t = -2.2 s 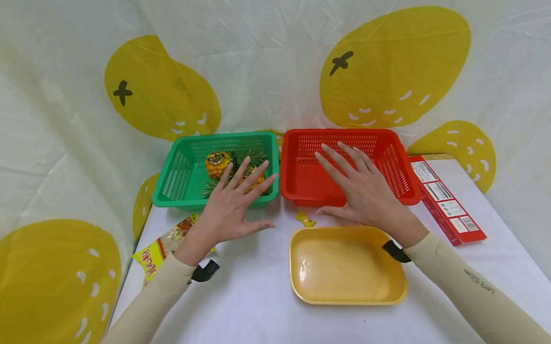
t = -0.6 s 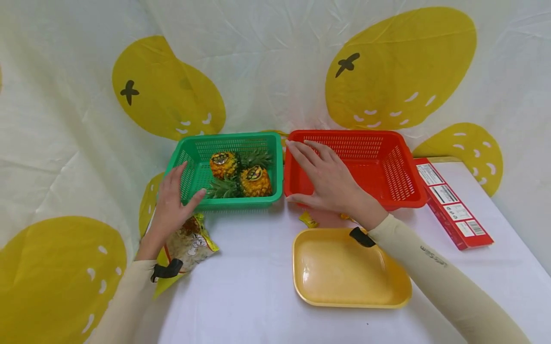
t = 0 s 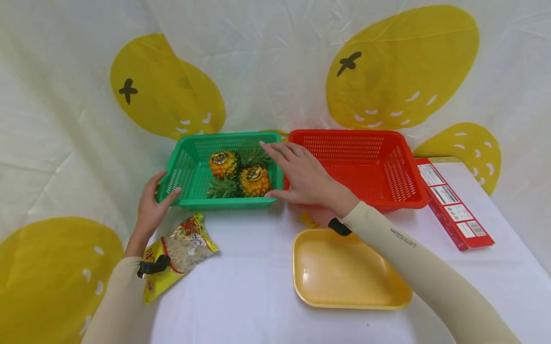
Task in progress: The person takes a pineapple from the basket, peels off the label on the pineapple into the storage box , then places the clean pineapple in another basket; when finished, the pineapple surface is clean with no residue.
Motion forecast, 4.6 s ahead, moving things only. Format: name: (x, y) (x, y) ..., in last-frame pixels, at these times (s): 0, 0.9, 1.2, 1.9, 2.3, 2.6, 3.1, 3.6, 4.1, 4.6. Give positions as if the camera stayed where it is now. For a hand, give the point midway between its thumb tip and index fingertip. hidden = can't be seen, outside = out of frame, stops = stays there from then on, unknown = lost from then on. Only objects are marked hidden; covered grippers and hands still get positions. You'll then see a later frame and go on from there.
right hand: (268, 170) (251, 169) (249, 174) (250, 179) (248, 181) (249, 182) (248, 183) (249, 181) (249, 179) (249, 176)

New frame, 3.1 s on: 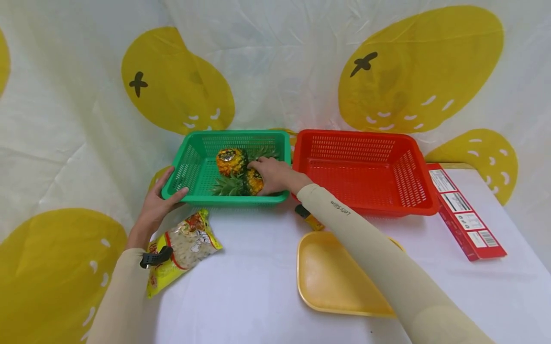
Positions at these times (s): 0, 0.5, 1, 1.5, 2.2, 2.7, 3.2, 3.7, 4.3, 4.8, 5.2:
small pineapple: (251, 182) (250, 180) (251, 178) (250, 176) (248, 172) (251, 177) (251, 198) (253, 218) (253, 233) (254, 243) (255, 246)
round black and gold label: (257, 174) (256, 171) (257, 170) (257, 167) (256, 162) (259, 166) (260, 185) (263, 206) (262, 222) (263, 232) (264, 234)
right hand: (255, 181) (255, 180) (256, 178) (256, 175) (253, 171) (255, 176) (256, 195) (258, 216) (258, 232) (259, 242) (261, 244)

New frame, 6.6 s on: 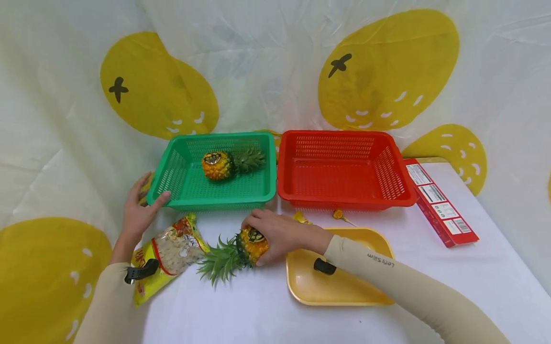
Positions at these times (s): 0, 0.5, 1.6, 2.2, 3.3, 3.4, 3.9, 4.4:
left hand: (162, 182) (194, 200) (249, 239) (251, 246) stops
right hand: (254, 247) (254, 248) (255, 248) (256, 247) (257, 230) (258, 227) (263, 226) (264, 231)

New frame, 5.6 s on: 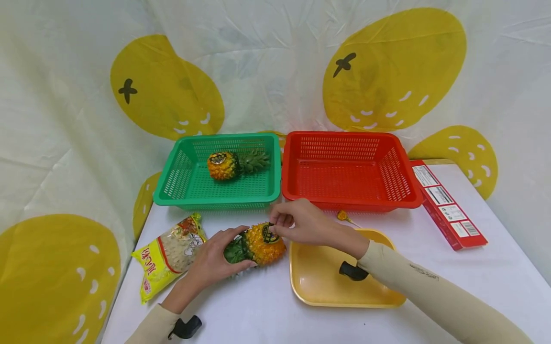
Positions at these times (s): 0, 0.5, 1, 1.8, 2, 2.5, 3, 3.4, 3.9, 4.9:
round black and gold label: (270, 233) (285, 235) (296, 242) (307, 257) (307, 260) (307, 265) stops
right hand: (277, 232) (292, 233) (305, 239) (317, 253) (317, 256) stops

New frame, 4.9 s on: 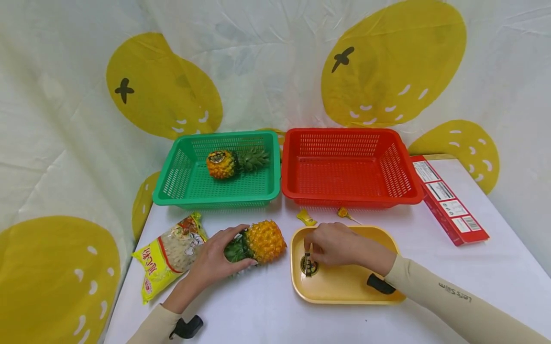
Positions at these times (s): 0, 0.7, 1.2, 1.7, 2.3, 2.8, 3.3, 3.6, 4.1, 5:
left hand: (256, 245) (257, 244) (256, 244) (256, 244) (255, 244) (256, 244) (256, 244) (253, 242) (226, 217) (174, 182)
right hand: (316, 256) (295, 240) (273, 235) (260, 238) (259, 242) stops

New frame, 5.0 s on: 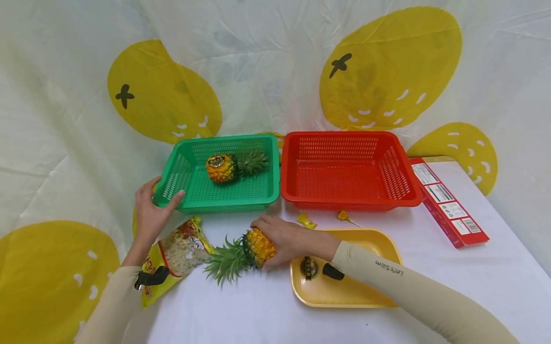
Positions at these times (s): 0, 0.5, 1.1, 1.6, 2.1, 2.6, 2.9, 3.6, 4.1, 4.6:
small pineapple: (256, 247) (256, 248) (257, 247) (257, 248) (258, 246) (256, 241) (257, 238) (268, 215) (276, 200) (292, 183)
right hand: (261, 248) (261, 248) (264, 248) (264, 248) (265, 247) (263, 242) (264, 238) (275, 216) (283, 201) (298, 185)

